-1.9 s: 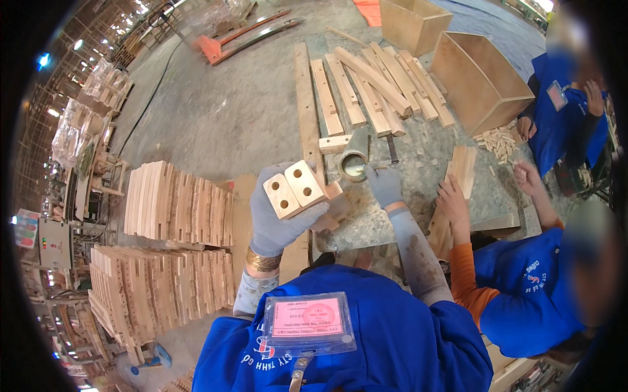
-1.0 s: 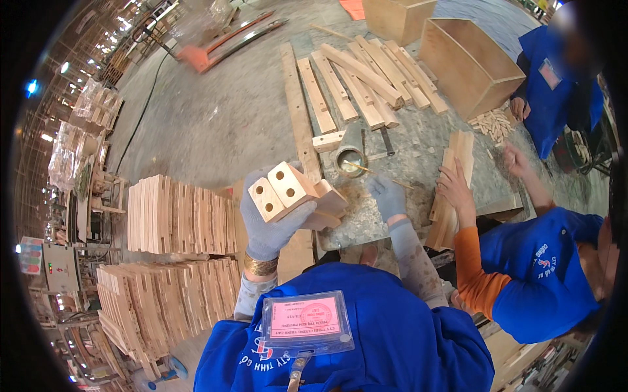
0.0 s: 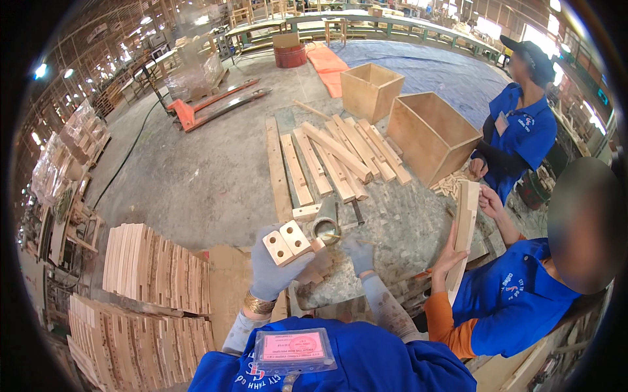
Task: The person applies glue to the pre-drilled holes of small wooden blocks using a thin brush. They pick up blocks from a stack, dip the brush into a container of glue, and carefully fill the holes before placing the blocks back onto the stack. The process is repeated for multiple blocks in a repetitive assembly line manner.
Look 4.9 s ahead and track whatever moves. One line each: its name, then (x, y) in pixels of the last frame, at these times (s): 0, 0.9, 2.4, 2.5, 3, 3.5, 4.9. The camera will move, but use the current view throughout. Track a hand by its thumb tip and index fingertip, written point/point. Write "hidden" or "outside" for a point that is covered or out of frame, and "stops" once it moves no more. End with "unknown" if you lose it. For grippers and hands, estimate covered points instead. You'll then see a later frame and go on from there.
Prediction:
pair of drilled wooden blocks: (292, 247) (288, 245) (332, 231) stops
thin glue brush stick: (353, 238) (360, 198) (351, 161) (353, 159) (378, 156) (384, 153) (389, 163)
left hand: (310, 257)/(285, 230) (309, 255)/(286, 228) (347, 246)/(327, 216) stops
right hand: (350, 238)/(346, 238) (382, 199)/(374, 199) (327, 179)/(345, 178) (329, 174)/(344, 172) (356, 156)/(359, 158) (366, 152)/(366, 151) (361, 172)/(361, 176)

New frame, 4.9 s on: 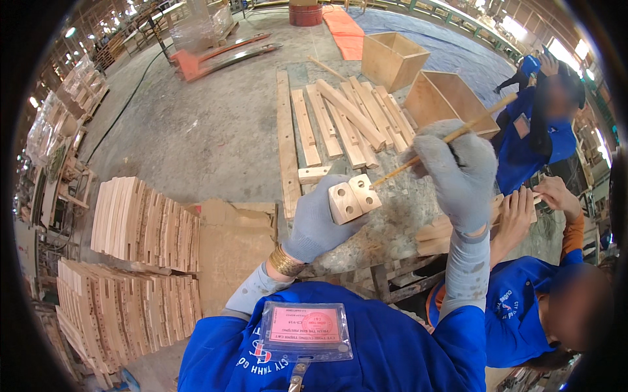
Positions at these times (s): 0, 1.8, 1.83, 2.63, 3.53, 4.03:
pair of drilled wooden blocks: (354, 200) (295, 213) (294, 213) (316, 195) (326, 193) (299, 201)
thin glue brush stick: (444, 140) (351, 193) (352, 192) (401, 125) (335, 128) (370, 139)
left hand: (368, 217)/(350, 181) (317, 225)/(292, 191) (317, 225)/(292, 191) (338, 211)/(312, 179) (345, 209)/(323, 177) (321, 214)/(294, 184)
right hand: (413, 144)/(409, 148) (341, 192)/(347, 199) (341, 192)/(347, 199) (408, 107)/(395, 116) (316, 152)/(322, 151) (364, 136)/(362, 142)

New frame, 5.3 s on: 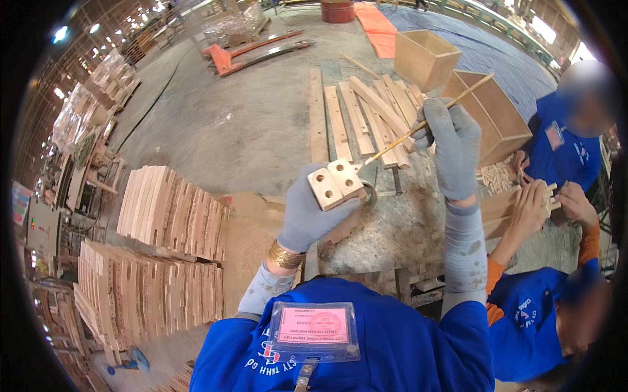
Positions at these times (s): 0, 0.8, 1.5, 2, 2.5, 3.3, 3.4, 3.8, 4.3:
pair of drilled wooden blocks: (336, 187) (339, 189) (346, 187) (315, 180) (293, 151) (278, 178) (274, 183) (282, 189) (287, 185)
thin glue brush stick: (428, 120) (352, 133) (437, 129) (379, 188) (380, 153) (415, 171) (397, 187) (381, 194) (384, 204)
left hand: (356, 203)/(332, 172) (365, 203)/(341, 173) (367, 205)/(345, 171) (305, 178)/(272, 138) (223, 165)/(180, 123) (251, 187)/(287, 161) (245, 184)/(275, 165) (255, 178)/(275, 166) (260, 172)/(272, 162)
right hand: (430, 102)/(419, 112) (336, 171)/(341, 161) (443, 123)/(430, 117) (334, 230)/(372, 187) (323, 205)/(373, 151) (406, 167)/(398, 161) (391, 184)/(386, 182) (372, 191)/(376, 201) (386, 200)/(380, 202)

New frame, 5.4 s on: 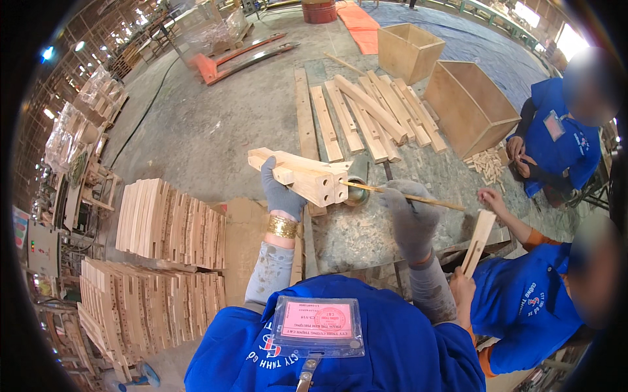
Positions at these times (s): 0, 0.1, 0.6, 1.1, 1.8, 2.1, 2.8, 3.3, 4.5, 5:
pair of drilled wooden blocks: (299, 175) (301, 175) (298, 172) (296, 171) (285, 177) (285, 174) (291, 173) (295, 172) (299, 169) (285, 174)
thin glue brush stick: (404, 195) (402, 194) (404, 193) (394, 183) (373, 196) (369, 199) (393, 195) (395, 190) (387, 212) (382, 193)
left hand: (271, 157)/(285, 151) (272, 157)/(288, 151) (268, 154)/(282, 147) (266, 153)/(278, 147) (256, 160)/(266, 154) (257, 159)/(266, 152) (262, 155)/(277, 151) (267, 155)/(282, 152) (269, 151)/(285, 147) (257, 159)/(272, 156)
right hand: (385, 193)/(386, 191) (383, 193)/(384, 189) (392, 190)/(390, 188) (385, 186)/(386, 187) (365, 196)/(364, 198) (359, 197)/(361, 196) (396, 193)/(389, 191) (397, 187)/(390, 187) (376, 206)/(373, 203) (371, 196)/(374, 198)

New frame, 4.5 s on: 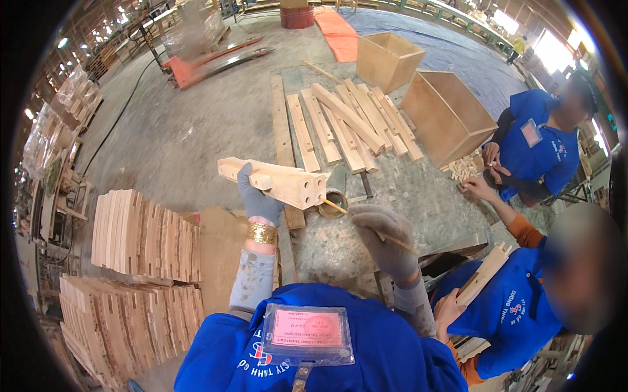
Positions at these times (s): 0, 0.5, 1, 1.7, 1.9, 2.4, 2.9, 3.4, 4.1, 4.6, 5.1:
pair of drilled wooden blocks: (277, 182) (263, 187) (257, 193) (274, 188) (275, 187) (277, 186) (280, 182) (282, 181) (265, 192) (265, 194) (268, 190)
thin glue brush stick: (373, 228) (361, 204) (356, 212) (377, 202) (376, 205) (387, 202) (391, 204) (384, 222) (354, 202) (362, 210) (377, 211)
left hand: (246, 164)/(262, 159) (234, 172)/(249, 168) (228, 178)/(238, 174) (246, 169)/(260, 166) (248, 170)/(263, 166) (249, 168)/(264, 163) (250, 163)/(266, 159) (252, 163)/(266, 157) (233, 175)/(245, 170) (235, 178)/(246, 172) (241, 173)/(255, 168)
right hand: (361, 222)/(359, 220) (350, 207)/(353, 209) (346, 210)/(346, 211) (371, 204)/(368, 198) (362, 205)/(362, 199) (383, 200)/(375, 201) (382, 204)/(378, 202) (375, 226)/(373, 223) (345, 202)/(350, 212) (353, 209)/(349, 211) (372, 212)/(367, 206)

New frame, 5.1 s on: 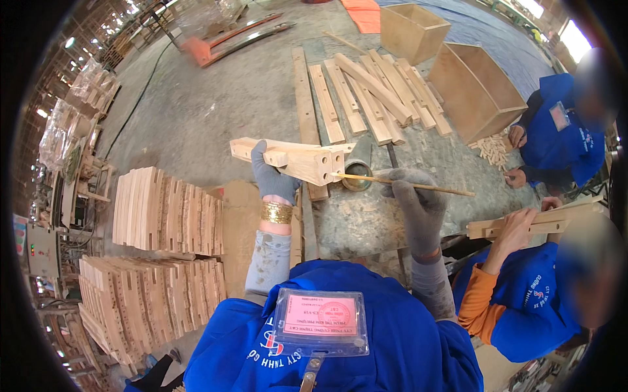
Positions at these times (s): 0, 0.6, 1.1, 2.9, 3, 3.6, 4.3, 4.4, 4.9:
pair of drilled wooden blocks: (290, 160) (296, 158) (298, 153) (427, 202) stops
thin glue brush stick: (404, 183) (402, 190) (396, 218) (459, 117) (453, 113) (455, 110) (473, 49) (490, 45) (478, 114)
single drilled wooden block: (374, 87) (374, 87) (374, 87) (374, 87) (374, 87) (375, 85) (397, 39) (406, 35) (369, 157)
single drilled wooden block: (426, 96) (426, 96) (426, 96) (426, 96) (426, 96) (424, 93) (446, 74) (453, 79) (432, 178)
left hand: (262, 142)/(277, 138) (267, 137)/(281, 134) (270, 133)/(285, 129) (365, 157)/(362, 152) (344, 151)/(341, 142) (401, 119)/(408, 108) (403, 39)/(394, 21) (414, 32)/(403, 10) (401, 164)/(365, 102)
right hand: (399, 184)/(394, 177) (378, 189)/(381, 184) (382, 211)/(381, 206) (440, 131)/(442, 120) (443, 130)/(443, 121) (444, 130)/(443, 119) (458, 59)/(463, 47) (473, 56)/(478, 43) (437, 133)/(461, 114)

